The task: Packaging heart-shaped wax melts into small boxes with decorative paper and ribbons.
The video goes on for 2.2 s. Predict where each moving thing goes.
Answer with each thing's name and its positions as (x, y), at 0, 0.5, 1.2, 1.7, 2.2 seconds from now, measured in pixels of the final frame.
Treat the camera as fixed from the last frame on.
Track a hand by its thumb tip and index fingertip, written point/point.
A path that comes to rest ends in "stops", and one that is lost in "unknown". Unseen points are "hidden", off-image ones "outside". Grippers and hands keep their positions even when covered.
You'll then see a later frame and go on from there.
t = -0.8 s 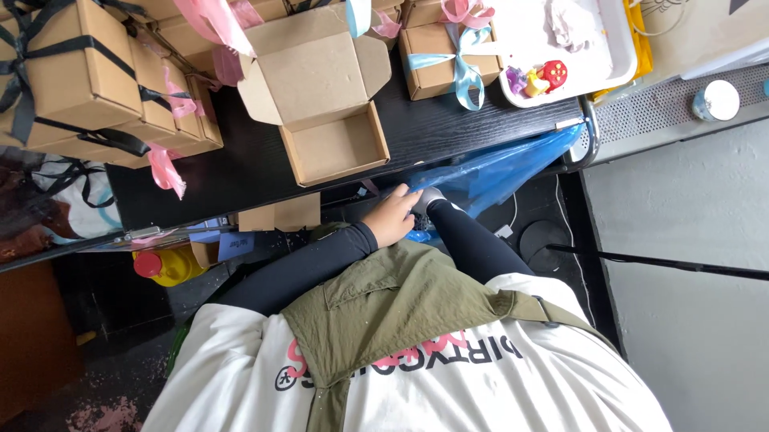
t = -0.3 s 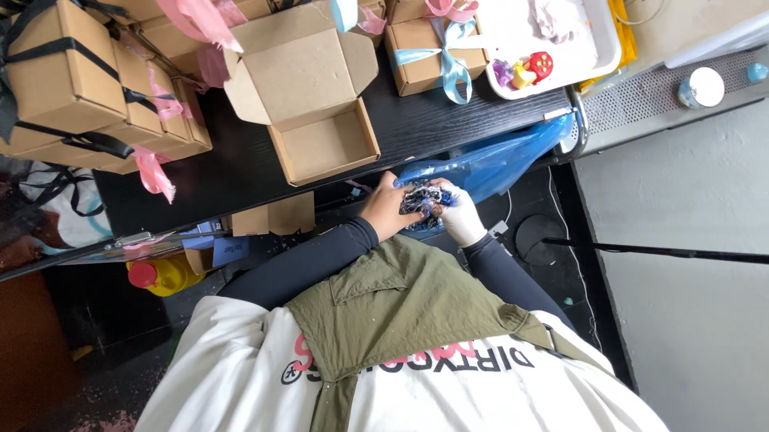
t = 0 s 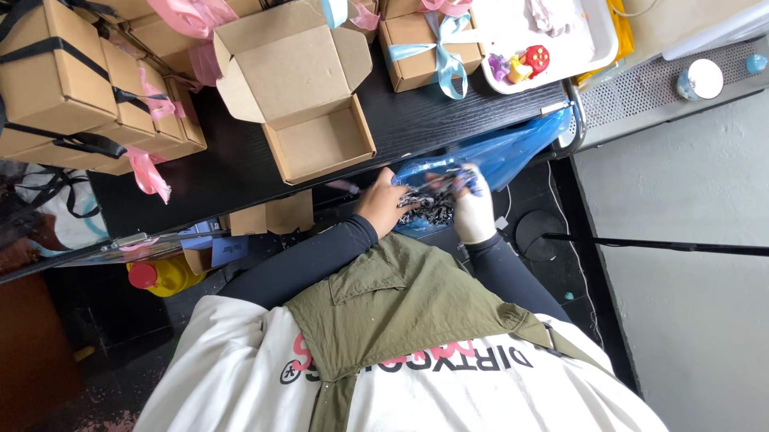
handful of blue, black and white shredded paper: (437, 186) (510, 168) (446, 196) (529, 180) (436, 181)
blue plastic bag: (490, 161) (470, 170) (486, 160) (471, 171) (485, 158)
left hand: (416, 207)/(407, 193) (421, 220)/(421, 177) (420, 203)/(418, 196) (414, 204)/(410, 203) (408, 212)/(410, 188)
right hand: (459, 174)/(447, 172) (566, 143)/(529, 159) (453, 199)/(434, 182) (527, 161)/(515, 147) (472, 179)/(433, 167)

